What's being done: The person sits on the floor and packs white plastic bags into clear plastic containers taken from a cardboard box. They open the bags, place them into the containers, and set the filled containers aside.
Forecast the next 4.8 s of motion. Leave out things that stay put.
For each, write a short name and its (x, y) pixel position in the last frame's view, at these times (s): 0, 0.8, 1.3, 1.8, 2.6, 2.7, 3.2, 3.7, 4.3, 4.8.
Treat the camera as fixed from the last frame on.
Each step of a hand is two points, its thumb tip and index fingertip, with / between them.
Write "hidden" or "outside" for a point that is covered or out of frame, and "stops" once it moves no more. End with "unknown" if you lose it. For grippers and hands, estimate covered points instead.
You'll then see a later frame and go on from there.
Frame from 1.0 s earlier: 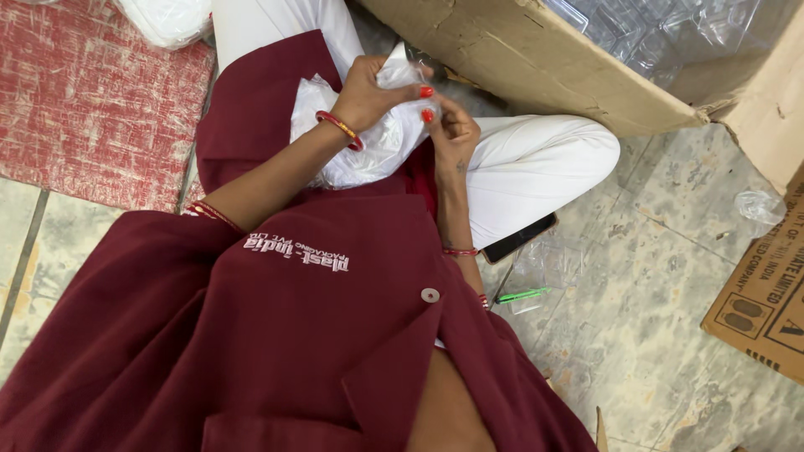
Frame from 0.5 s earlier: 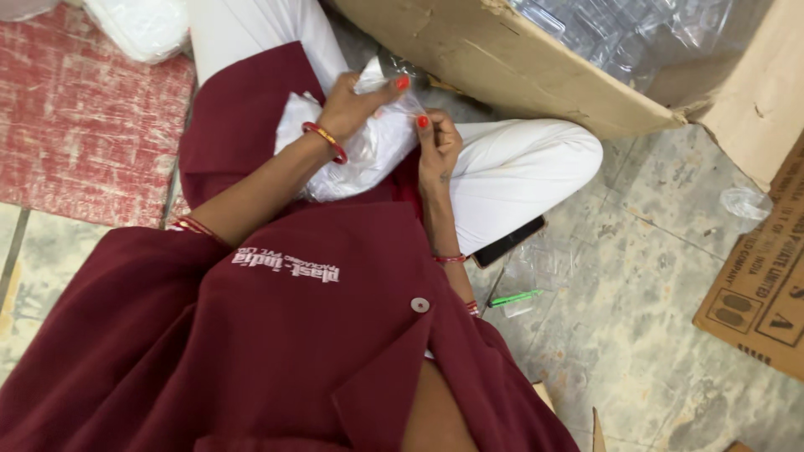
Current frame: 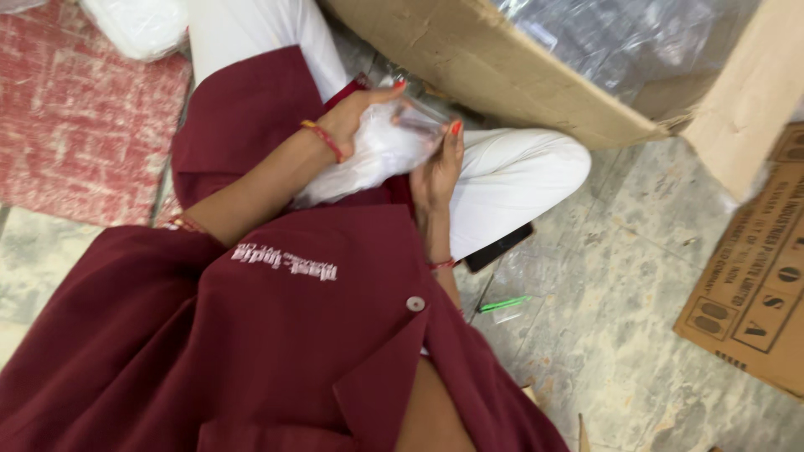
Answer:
bunch of white plastic bags: (358, 153) (360, 126) outside outside (212, 114) (191, 128) (206, 174) outside (133, 63) (223, 110)
single translucent plastic bag: (415, 128) (460, 137) outside (473, 66) (336, 131) (330, 115) (237, 103) outside outside outside
left hand: (401, 89)/(408, 108) (443, 58)/(436, 86) outside outside (291, 48)/(289, 22) (290, 60)/(292, 45) (189, 90)/(216, 70) outside outside (321, 93)/(331, 71)
right hand: (453, 129)/(449, 122) (567, 94)/(571, 63) outside outside (409, 50)/(384, 45) (407, 42)/(379, 37) (425, 22)/(410, 53) (381, 97)/(379, 99) (368, 114)/(365, 105) (354, 115)/(349, 92)

